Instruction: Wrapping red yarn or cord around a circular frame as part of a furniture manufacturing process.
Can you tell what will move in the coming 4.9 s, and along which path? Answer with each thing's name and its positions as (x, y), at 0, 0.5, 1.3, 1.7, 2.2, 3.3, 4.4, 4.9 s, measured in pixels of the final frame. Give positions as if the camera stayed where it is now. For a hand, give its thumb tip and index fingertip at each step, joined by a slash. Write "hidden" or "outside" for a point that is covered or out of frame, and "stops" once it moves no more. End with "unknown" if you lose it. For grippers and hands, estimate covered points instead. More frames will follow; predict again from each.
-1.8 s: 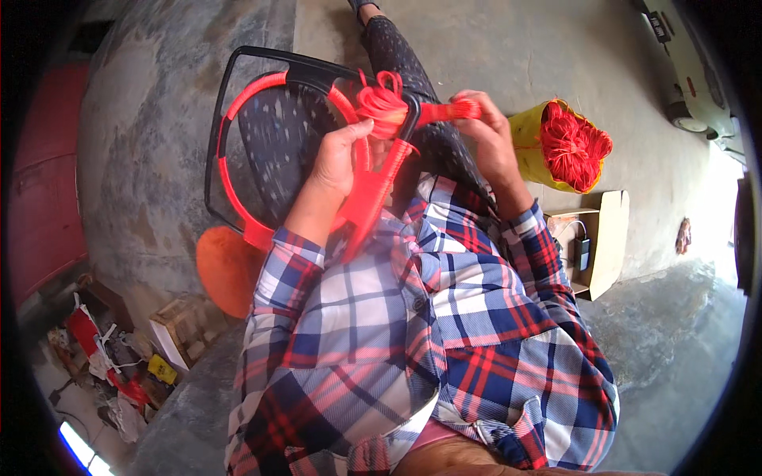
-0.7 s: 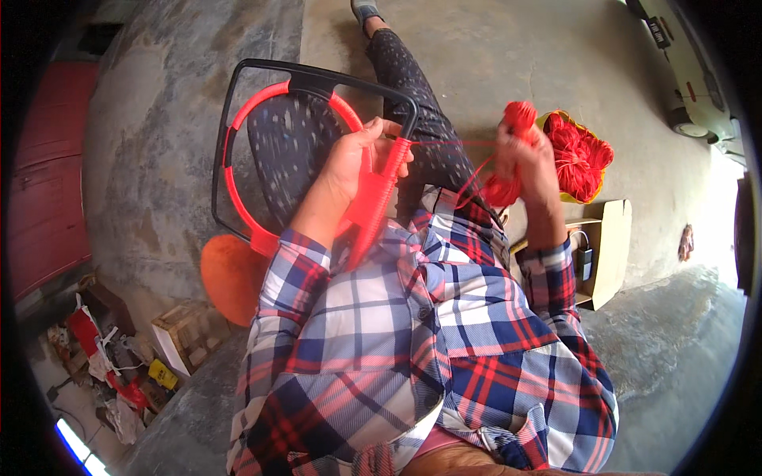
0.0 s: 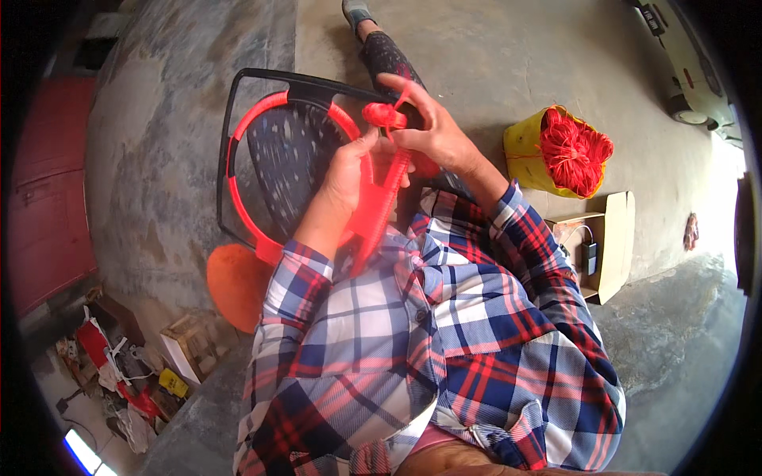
black frame with red-wrapped ring: (313, 167) (309, 168) (296, 174) (300, 172) (304, 171) (305, 170) (303, 171) (311, 169)
small hank of red cord: (399, 131) (454, 133) (539, 220) (511, 160) (403, 117) (534, 159) (519, 158) (396, 122)
left hand: (368, 124)/(401, 146) (365, 125)/(396, 144) (337, 118)/(367, 120) (351, 121)/(383, 129) (346, 124)/(370, 112) (372, 132)/(396, 142) (368, 126)/(396, 139) (381, 136)/(405, 143)
right hand: (393, 126)/(384, 87) (466, 123)/(466, 105) (538, 185)/(538, 198) (511, 138)/(505, 138) (406, 98)/(407, 78) (578, 155)/(563, 140) (524, 153)/(511, 129) (393, 135)/(377, 103)

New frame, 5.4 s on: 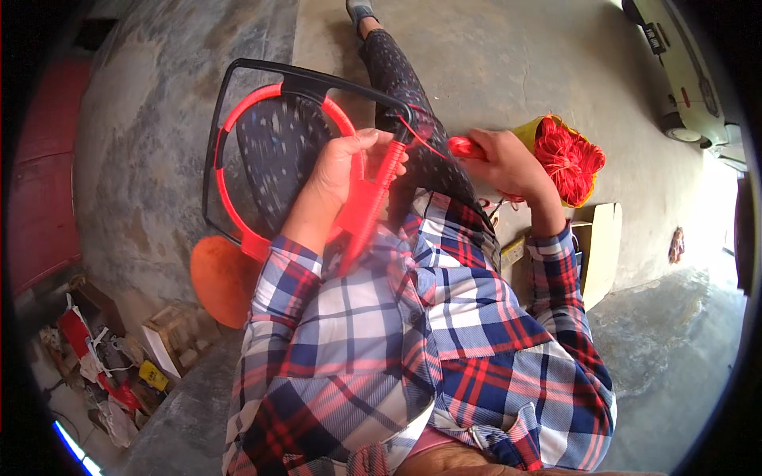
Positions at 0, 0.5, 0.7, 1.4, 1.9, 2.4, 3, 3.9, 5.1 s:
small hank of red cord: (480, 155) (510, 215) (513, 184) (378, 99) (505, 148) (591, 208) (430, 171) (483, 170) (425, 144)
left hand: (372, 130)/(396, 139) (359, 126)/(385, 124) (360, 120)/(388, 122) (354, 122)/(383, 115) (368, 132)/(393, 127) (374, 137)/(392, 133) (383, 136)/(395, 127) (382, 135)/(402, 141) (367, 126)/(397, 134)
right hand: (469, 146)/(472, 143) (505, 188)/(509, 197) (516, 154)/(511, 159) (440, 116)/(451, 87) (529, 135)/(509, 123) (610, 185)/(591, 188) (412, 152)/(408, 119) (489, 156)/(485, 158) (414, 152)/(414, 160)

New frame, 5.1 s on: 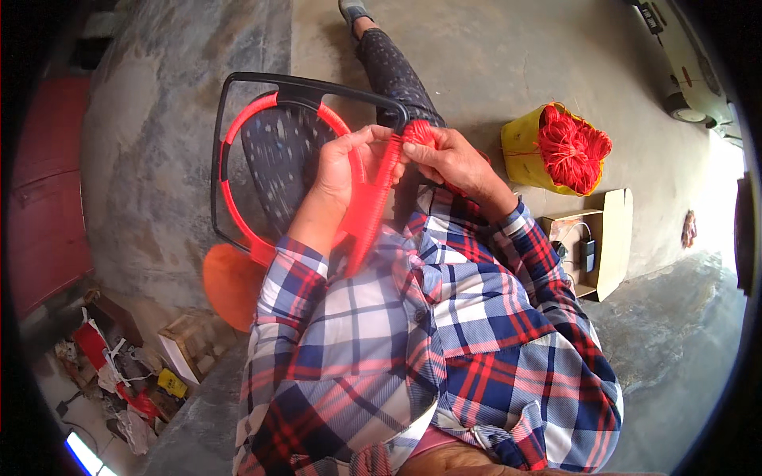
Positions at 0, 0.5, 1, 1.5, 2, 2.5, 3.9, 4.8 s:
small hank of red cord: (421, 140) (473, 126) (393, 91) (469, 130) (507, 148) (509, 147) (474, 155) (526, 156)
left hand: (361, 128)/(393, 133) (362, 125)/(387, 128) (353, 130)/(379, 118) (365, 133)/(392, 129) (375, 134)/(402, 137) (373, 126)/(397, 129) (386, 133)/(416, 147) (368, 127)/(397, 138)
right hand: (411, 149)/(412, 157) (466, 120)/(467, 96) (432, 100)/(444, 69) (515, 120)/(500, 111) (506, 132)/(505, 113) (504, 135)/(505, 126) (468, 178)/(456, 152) (518, 134)/(511, 124)

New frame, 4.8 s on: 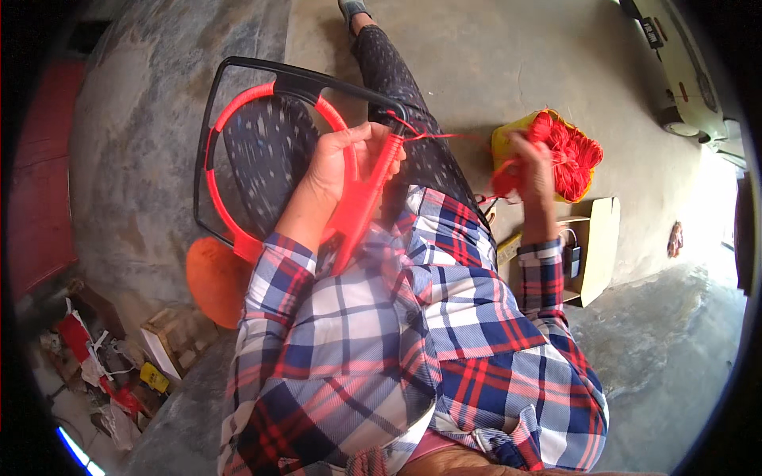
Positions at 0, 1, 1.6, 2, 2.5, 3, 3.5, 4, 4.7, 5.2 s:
small hank of red cord: (519, 161) (498, 175) (496, 155) (382, 118) (362, 91) (381, 117) (576, 177) (473, 171) (406, 144) (423, 104)
left hand: (363, 124)/(391, 136) (335, 116)/(373, 117) (348, 120)/(378, 115) (331, 118)/(350, 104) (339, 117)/(380, 117) (346, 123)/(383, 115) (367, 130)/(395, 132) (366, 126)/(389, 126) (354, 119)/(376, 112) (345, 113)/(367, 108)
right hand: (512, 139)/(506, 129) (482, 157)/(491, 165) (487, 138)/(491, 130) (390, 114)/(374, 88) (413, 131)/(412, 104) (436, 124)/(432, 110) (605, 150)/(590, 146) (454, 152)/(457, 145) (402, 141)/(393, 98) (454, 86)/(458, 83)

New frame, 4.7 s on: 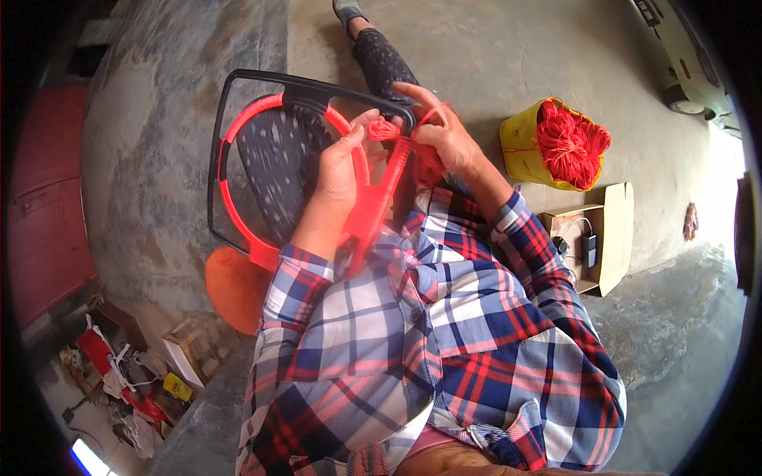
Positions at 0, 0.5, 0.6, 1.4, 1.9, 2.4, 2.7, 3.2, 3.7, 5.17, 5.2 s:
black frame with red-wrapped ring: (307, 170) (307, 169) (303, 168) (307, 169) (306, 168) (306, 169) (308, 167) (307, 168) (310, 169) (421, 68) (418, 72)
small hank of red cord: (411, 145) (422, 104) (447, 134) (460, 170) (490, 141) (391, 96) (388, 122) (571, 164) (457, 155) (534, 183) (529, 184)
left hand: (357, 125)/(379, 116) (348, 119)/(369, 112) (353, 123)/(384, 121) (367, 126)/(403, 133) (367, 125)/(399, 122) (345, 124)/(371, 112) (350, 130)/(377, 114) (372, 129)/(405, 131) (375, 132)/(407, 129) (433, 68)/(419, 89) (429, 72)/(417, 92)
right hand: (406, 143)/(394, 101) (451, 84)/(455, 81) (466, 106)/(473, 101) (439, 151)/(446, 161) (479, 120)/(477, 116) (421, 113)/(424, 77) (424, 137)/(423, 123) (602, 156)/(592, 145) (439, 137)/(440, 128) (548, 166)/(546, 152) (541, 174)/(538, 152)

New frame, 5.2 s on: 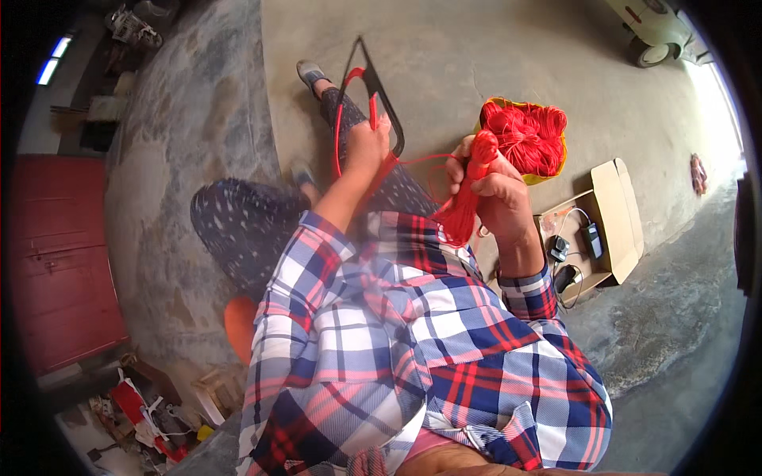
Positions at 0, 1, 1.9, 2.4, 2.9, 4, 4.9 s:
black frame with red-wrapped ring: (369, 115) (375, 132) (378, 177) (393, 163) (393, 163) (393, 163) (381, 138)
small hank of red cord: (469, 188) (457, 141) (390, 150) (486, 204) (466, 195) (445, 177) (471, 177)
left hand: (382, 112)/(379, 132) (389, 130)/(390, 141) (372, 124)/(377, 134) (321, 104)/(334, 84) (110, 118)/(87, 111) (304, 115)/(310, 98) (406, 159)/(413, 156)
right hand: (477, 176)/(471, 156) (425, 157)/(415, 147) (385, 156)/(386, 137) (484, 161)/(469, 168) (461, 156)/(452, 167) (435, 163)/(429, 154) (467, 156)/(462, 153)

